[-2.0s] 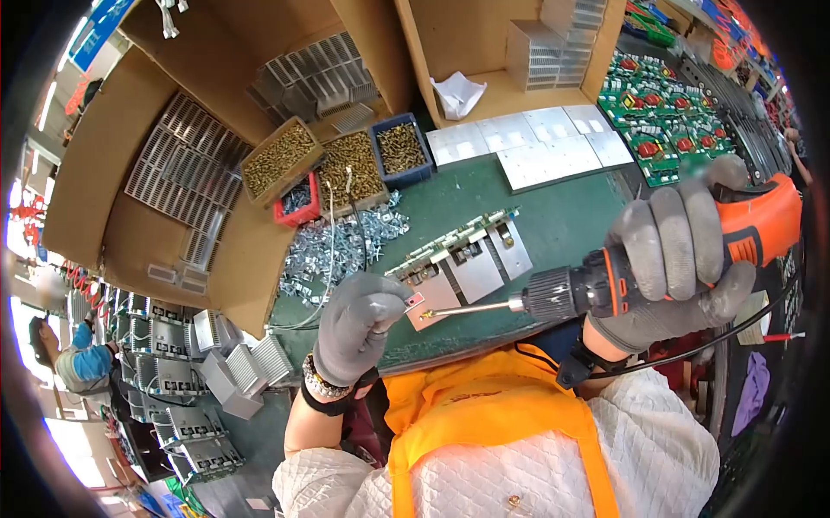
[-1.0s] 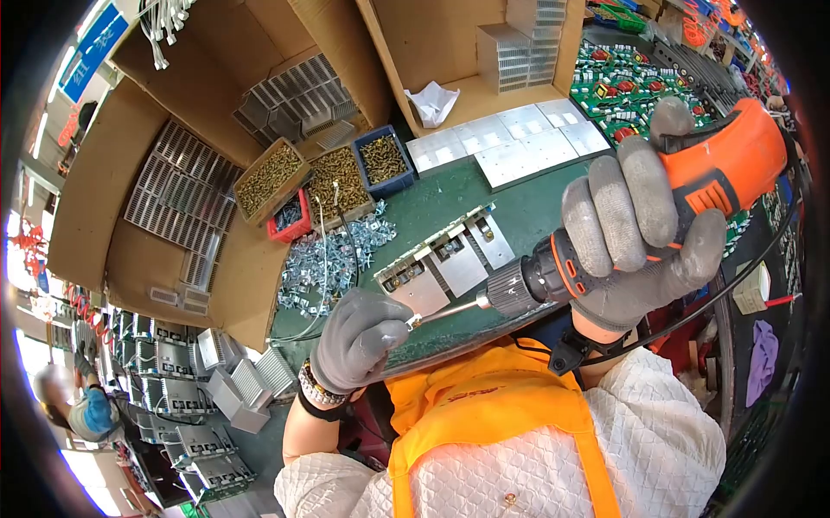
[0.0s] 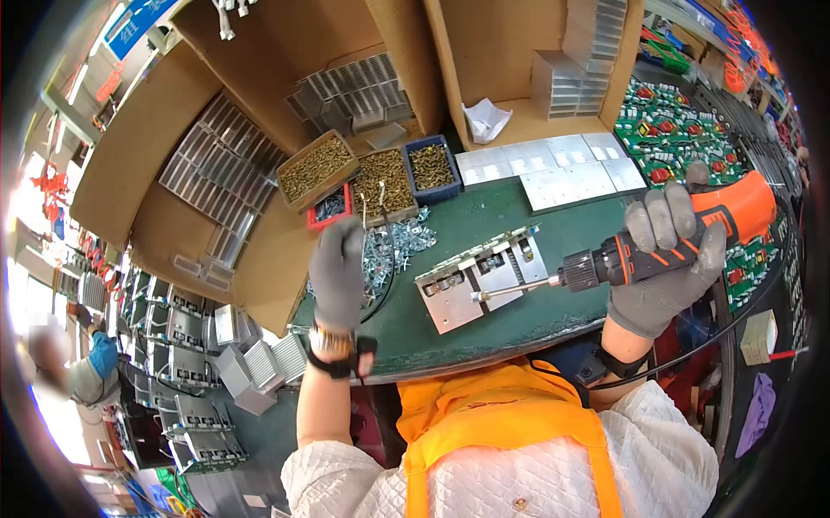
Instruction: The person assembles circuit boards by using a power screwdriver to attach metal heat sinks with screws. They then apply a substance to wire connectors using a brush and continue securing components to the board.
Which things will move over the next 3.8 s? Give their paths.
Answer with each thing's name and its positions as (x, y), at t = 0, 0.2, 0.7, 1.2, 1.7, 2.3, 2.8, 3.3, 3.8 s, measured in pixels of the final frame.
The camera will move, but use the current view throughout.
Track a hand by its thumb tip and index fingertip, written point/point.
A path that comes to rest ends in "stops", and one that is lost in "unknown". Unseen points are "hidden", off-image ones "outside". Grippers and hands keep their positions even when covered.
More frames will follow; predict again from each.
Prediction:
orange and black power screwdriver: (668, 242) (660, 246) (657, 245) (663, 261) (636, 278) (574, 329) (535, 364) (477, 380) (478, 382)
left hand: (361, 234)/(356, 224) (367, 209)/(358, 210) (370, 204)/(360, 206) (368, 210)/(366, 204) (382, 265)/(377, 257) (416, 310)/(422, 319) (420, 311)/(426, 320) (423, 308)/(426, 317) (435, 307)/(428, 319)
right hand: (723, 231)/(695, 161) (715, 236)/(687, 163) (712, 241)/(683, 160) (710, 263)/(692, 185) (680, 286)/(663, 192) (538, 377)/(557, 277) (496, 405)/(514, 321) (451, 418)/(456, 342) (468, 430)/(447, 354)

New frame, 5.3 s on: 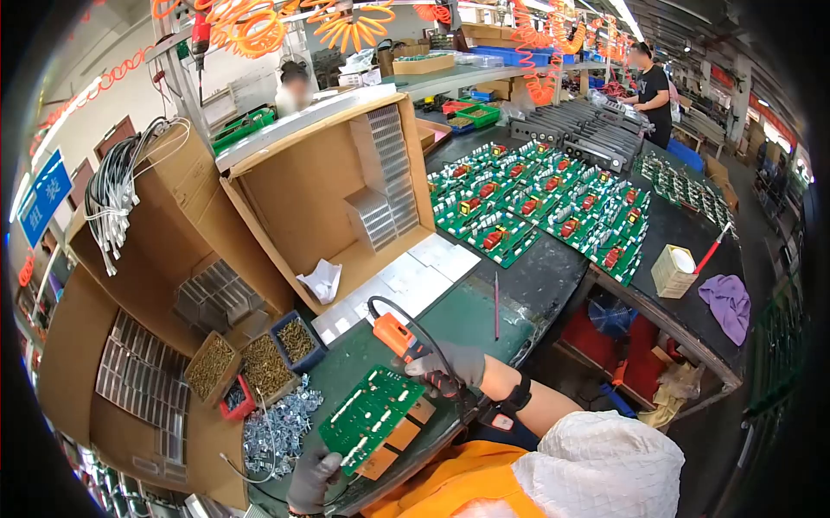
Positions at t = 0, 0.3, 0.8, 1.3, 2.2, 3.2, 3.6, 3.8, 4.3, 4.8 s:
orange and black power screwdriver: (407, 344) (410, 361) (445, 333) (471, 341) (498, 334) (419, 370) (417, 355) (409, 357) (408, 369) (395, 378)
left hand: (339, 454)/(338, 463) (357, 461)/(336, 456) (248, 416)/(244, 409) (218, 369)/(215, 367) (350, 442)/(349, 437) (361, 461)/(362, 458) (228, 397)/(226, 393) (236, 394)/(233, 394) (233, 394)/(233, 395) (299, 447)/(286, 442)
right hand: (406, 368)/(402, 363) (412, 389)/(411, 371) (437, 368)/(424, 339) (453, 382)/(437, 339) (490, 375)/(445, 304) (452, 378)/(403, 320) (449, 336)/(413, 288) (437, 344)/(403, 292) (435, 360)/(403, 306) (445, 376)/(408, 299)

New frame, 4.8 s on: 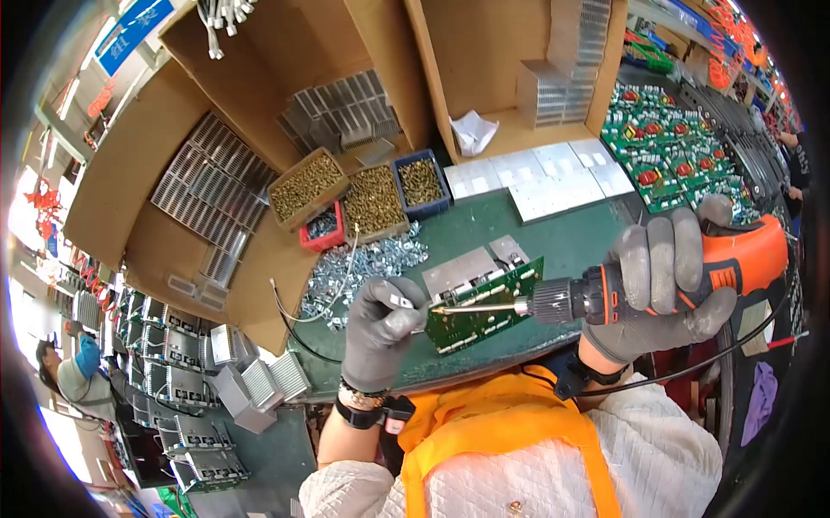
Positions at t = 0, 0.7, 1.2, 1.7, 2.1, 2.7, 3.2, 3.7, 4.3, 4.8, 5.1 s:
orange and black power screwdriver: (655, 278) (635, 276) (623, 234) (592, 164) (498, 136) (456, 135) (421, 137) (396, 145) (391, 143) stops
left hand: (411, 315)/(394, 303) (445, 333)/(432, 314) (377, 271)/(372, 256) (383, 260)/(382, 252) (416, 300)/(418, 287) (419, 299)/(420, 288) (418, 295)/(416, 287) (419, 300)/(418, 290) (418, 303)/(421, 292) stops
right hand: (723, 304)/(718, 194) (694, 303)/(687, 191) (683, 225)/(653, 151) (634, 143)/(577, 90) (502, 120)/(453, 100) (444, 122)/(412, 112) (401, 136)/(377, 130) (367, 153)/(356, 145) stops

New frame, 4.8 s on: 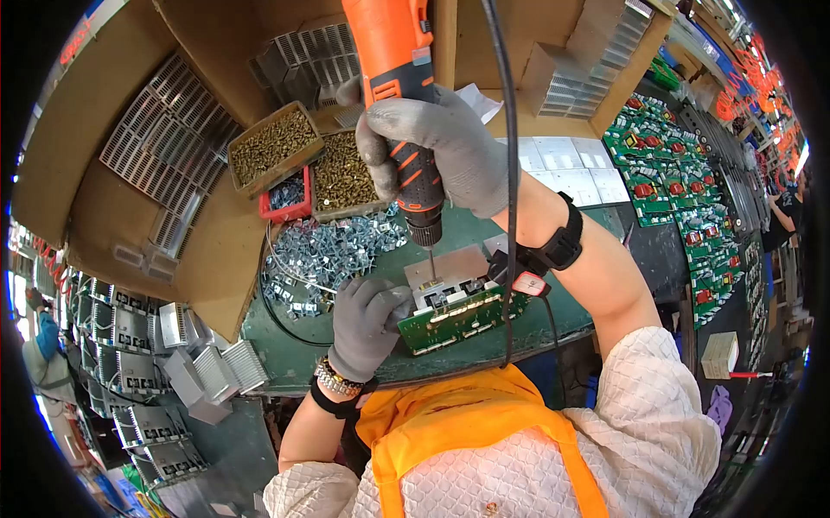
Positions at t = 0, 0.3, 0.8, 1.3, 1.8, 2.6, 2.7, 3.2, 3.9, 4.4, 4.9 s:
orange and black power screwdriver: (402, 104) (405, 111) (596, 61) (642, 260) stops
green circuit board with heat sinks and cable: (460, 304) (461, 306) (478, 302) (485, 307) (450, 350) outside outside (130, 468) hidden hidden hidden
green circuit board with red and yellow transformer: hidden hidden hidden (666, 203) (666, 203) (666, 203) (666, 203) (666, 203) (666, 203) (646, 194) (660, 188)
left hand: (399, 305)/(404, 295) (394, 307)/(404, 294) (387, 317)/(386, 303) (444, 345)/(435, 331) (455, 428)/(395, 393) outside (163, 517)/outside (142, 469)/(129, 466) (231, 351)/(224, 339) (448, 365)/(451, 356) (445, 362)/(447, 356)
right hand: (375, 116)/(354, 105) (376, 116)/(357, 112) (579, 181)/(548, 84) (639, 270)/(647, 238) (604, 295)/(617, 266) (473, 321)/(455, 299) (475, 324)/(459, 302) (471, 333)/(458, 310) (595, 247)/(594, 236) (653, 181)/(651, 175) (667, 180)/(664, 177)

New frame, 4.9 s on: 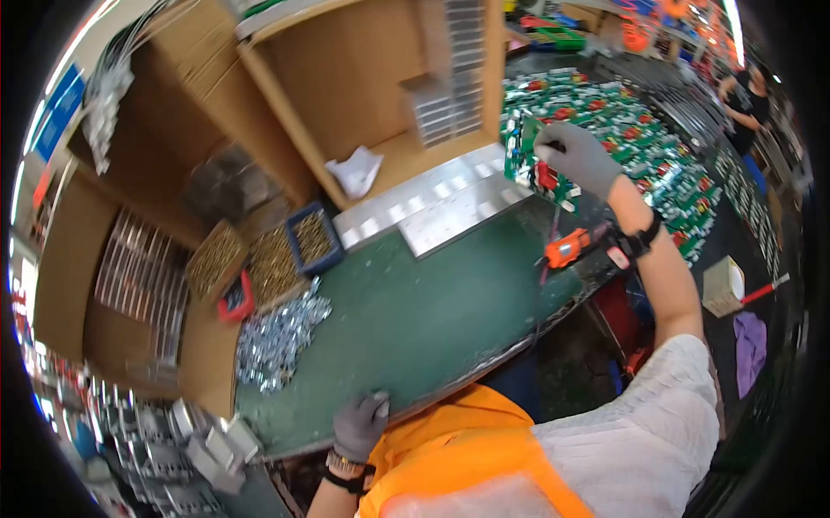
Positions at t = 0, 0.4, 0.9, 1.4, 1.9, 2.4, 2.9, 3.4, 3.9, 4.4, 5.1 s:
orange and black power screwdriver: (576, 245) (576, 245) (576, 245) (577, 246) (578, 248) (590, 248) (563, 325) (432, 420) (444, 416) (442, 409) (469, 329)
green circuit board with red and yellow transformer: (542, 166) (371, 374) (369, 343) (378, 331) stops
left hand: (386, 403)/(384, 398) (345, 418)/(343, 412) (277, 319)/(276, 312) (287, 271)/(286, 265) (278, 292)/(285, 284) (319, 406)/(320, 395) (329, 403)/(324, 386) (302, 379)/(317, 386) (303, 380)/(315, 382) (320, 386)/(324, 377) (183, 340)/(177, 334)
right hand: (543, 154)/(541, 152) (415, 352)/(410, 352) (409, 342)/(399, 341) (556, 261)/(580, 232) (567, 242)/(594, 225) (597, 235)/(606, 224) (582, 324)/(546, 329) (463, 458)/(419, 406) (473, 452)/(437, 406) (464, 451)/(438, 401) (462, 370)/(460, 333)

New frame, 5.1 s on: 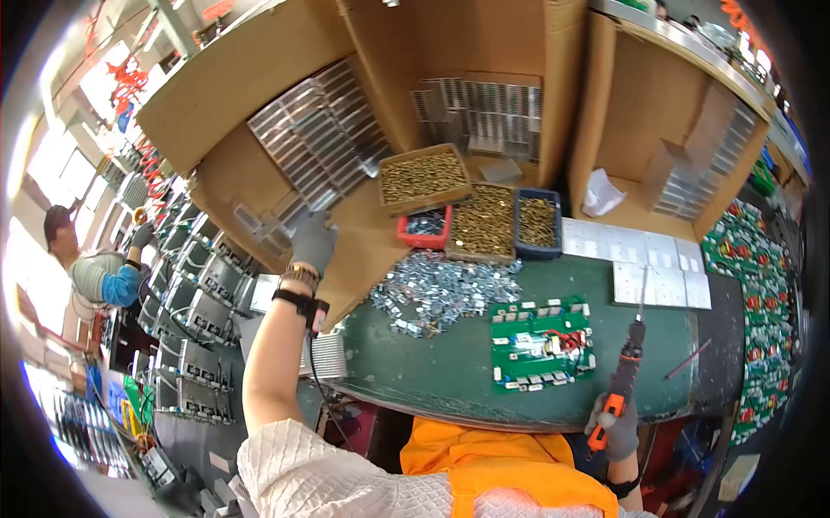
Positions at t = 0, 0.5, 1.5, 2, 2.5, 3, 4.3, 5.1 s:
orange and black power screwdriver: (617, 388) (621, 389) (654, 379) (656, 383) (654, 384) (655, 384) (611, 377) (640, 389)
finned aluminium heat sink: (580, 237) (580, 237) (589, 244) (612, 255) (557, 350) (564, 358) (562, 361) (550, 363)
left hand: (333, 226)/(328, 216) (358, 158)/(360, 144) (583, 271)/(580, 226) (603, 287)/(613, 222) (560, 398)/(560, 318) (561, 399)/(570, 340) (555, 396)/(568, 344) (544, 389)/(557, 349)
right hand: (598, 420)/(609, 387) (597, 418)/(617, 380) (627, 416)/(641, 376) (632, 414)/(645, 374) (633, 414)/(644, 374) (633, 415)/(644, 374) (588, 415)/(605, 382) (640, 416)/(621, 382)

